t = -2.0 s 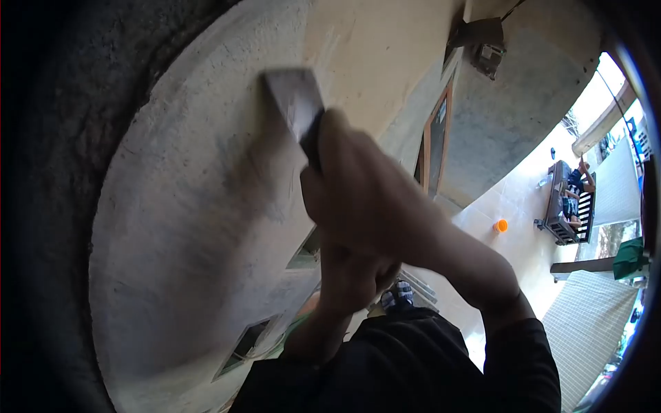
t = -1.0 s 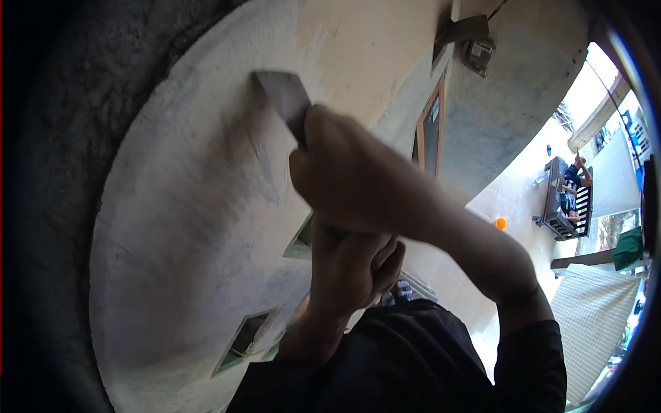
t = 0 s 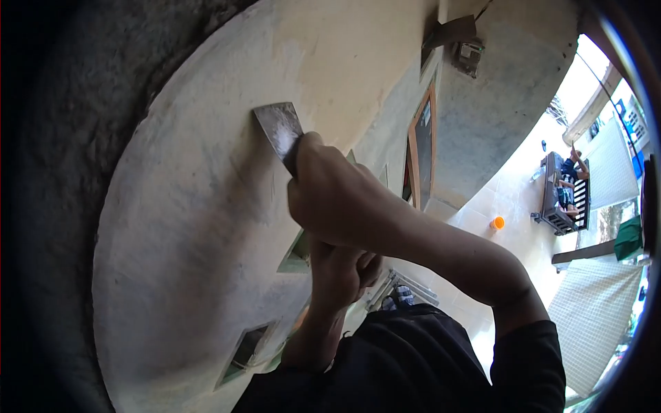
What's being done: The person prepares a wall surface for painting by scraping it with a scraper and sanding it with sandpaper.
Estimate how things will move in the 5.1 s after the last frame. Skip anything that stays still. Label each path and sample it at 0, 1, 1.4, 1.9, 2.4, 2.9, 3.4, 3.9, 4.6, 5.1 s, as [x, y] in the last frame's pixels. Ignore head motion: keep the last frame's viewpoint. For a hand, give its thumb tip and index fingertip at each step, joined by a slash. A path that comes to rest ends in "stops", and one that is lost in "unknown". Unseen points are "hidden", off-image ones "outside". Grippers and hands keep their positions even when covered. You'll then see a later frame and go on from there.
metal scraper with dark handle: [287, 147] [292, 87] [289, 149] [225, 362] outside [142, 412] outside outside outside outside
left hand: [368, 206]/[369, 223] [372, 181]/[376, 189] [328, 227]/[326, 224] [269, 334]/[258, 340] outside [105, 398]/[98, 395] [109, 398]/[115, 406] unknown
right hand: [306, 166]/[321, 171] [300, 138]/[313, 136] [290, 177]/[308, 168] outside [262, 11]/outside [263, 10]/outside [262, 1]/outside unknown

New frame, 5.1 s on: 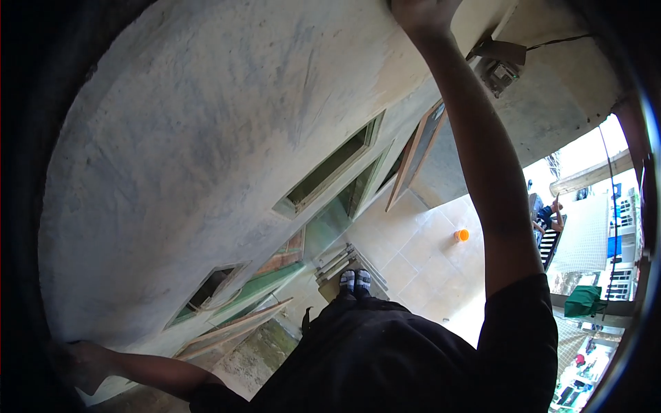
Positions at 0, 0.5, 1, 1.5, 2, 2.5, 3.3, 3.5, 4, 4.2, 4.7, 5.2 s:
metal scraper with dark handle: [85, 378] [88, 379] [119, 384] [224, 299] [372, 253] [401, 186] [398, 129] [389, 139] [384, 140] [386, 136] [389, 134] [394, 121]
right hand: outside outside outside [469, 39]/[464, 15] [353, 277]/[354, 264] [396, 213]/[393, 200] [396, 145]/[398, 142] [388, 149]/[387, 145] [379, 148]/[383, 140] [378, 146]/[384, 136] [381, 146]/[388, 136] [387, 133]/[392, 124]

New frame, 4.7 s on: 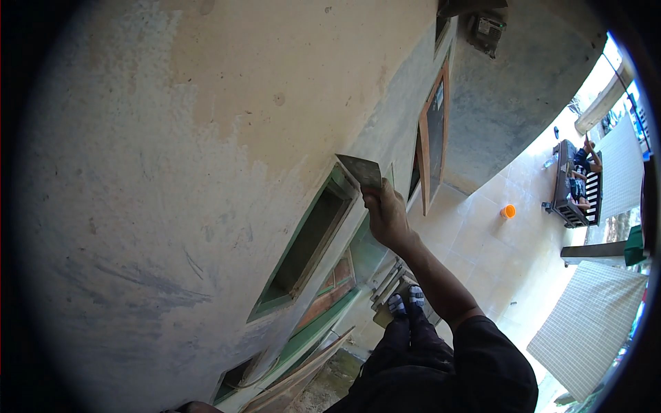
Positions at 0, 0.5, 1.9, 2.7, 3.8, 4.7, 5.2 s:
metal scraper with dark handle: [368, 179] [361, 168] [356, 166] [339, 132] outside [306, 31] [341, 88]
right hand: [363, 198]/[366, 182] [357, 189]/[360, 173] [351, 188]/[357, 169] [337, 163]/[345, 132] [256, 59]/[282, 22] [320, 95]/[338, 64] [352, 140]/[372, 118]

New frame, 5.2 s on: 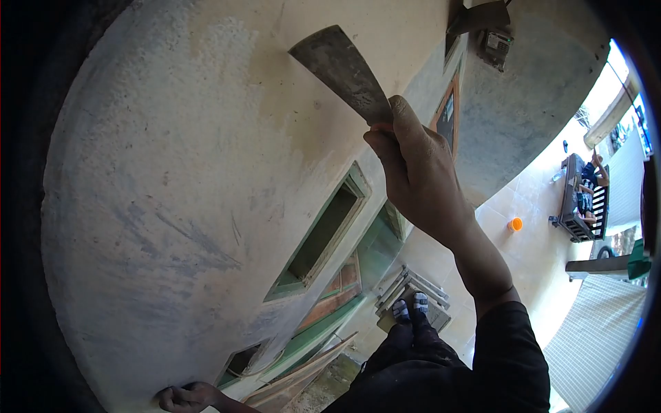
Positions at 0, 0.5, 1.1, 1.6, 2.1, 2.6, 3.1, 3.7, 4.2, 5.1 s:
metal scraper with dark handle: [364, 98] [378, 134] [389, 167] [407, 225] [372, 281] [356, 299] [352, 303] [320, 286] [318, 242] [333, 208]
left hand: [168, 388]/[164, 388] [168, 388]/[164, 388] [167, 389]/[166, 389] [170, 391]/[169, 391] [172, 390]/[169, 390] [173, 390]/[170, 390] [172, 390]/[170, 390] [314, 335]/[316, 315] [342, 295]/[351, 290] [371, 270]/[376, 271]
right hand: [371, 137]/[385, 121] [386, 165]/[399, 156] [398, 191]/[409, 186] [414, 241]/[420, 240] [383, 289]/[374, 297] [351, 319]/[352, 307] [345, 321]/[341, 304] [311, 311]/[312, 302] [313, 261]/[331, 251] [333, 227]/[345, 227]

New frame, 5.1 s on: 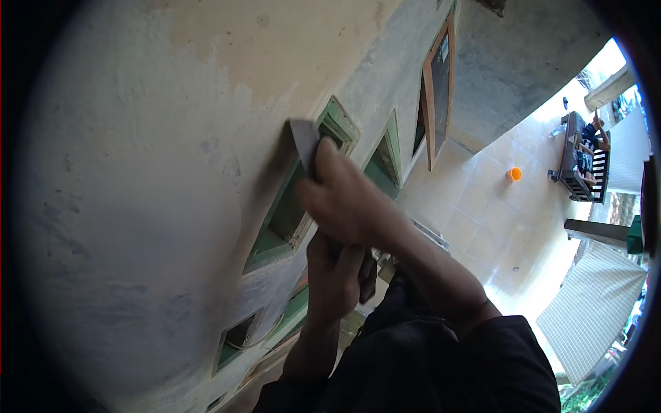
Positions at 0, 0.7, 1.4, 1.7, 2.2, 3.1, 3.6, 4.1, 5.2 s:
metal scraper with dark handle: [308, 157] [313, 137] [303, 159] [307, 157] [316, 124] [294, 168] [294, 159] [300, 138] [283, 164]
left hand: [360, 233]/[367, 233] [377, 231]/[376, 221] [374, 233]/[372, 229] [377, 228]/[375, 220] [382, 214]/[380, 219] [380, 231]/[380, 229] [369, 244]/[370, 249] [370, 230]/[369, 232] [368, 223]/[365, 214]
right hand: [309, 181]/[325, 179] [314, 169]/[328, 159] [303, 191]/[316, 169] [307, 184]/[319, 161] [314, 163]/[329, 150] [305, 185]/[321, 170] [292, 193]/[309, 176] [298, 175]/[317, 159] [293, 186]/[309, 173]

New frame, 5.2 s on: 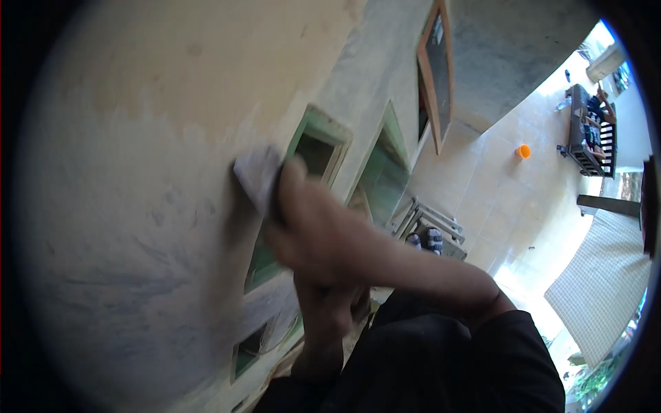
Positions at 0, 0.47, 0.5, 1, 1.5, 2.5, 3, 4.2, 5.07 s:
metal scraper with dark handle: [265, 192] [254, 195] [255, 196] [257, 170] [272, 123] [275, 119] [260, 143] [239, 189] [250, 171]
left hand: [361, 247]/[357, 236] [366, 249]/[359, 236] [362, 249]/[356, 238] [356, 245]/[351, 223] [361, 218]/[359, 203] [351, 201]/[350, 212] [326, 249]/[326, 222] [339, 248]/[334, 228] [350, 225]/[349, 226]
right hand: [280, 214]/[295, 197] [267, 221]/[285, 204] [268, 215]/[286, 198] [266, 198]/[284, 176] [272, 165]/[291, 152] [278, 148]/[300, 136] [256, 181]/[276, 159] [262, 210]/[271, 198] [267, 205]/[287, 208]

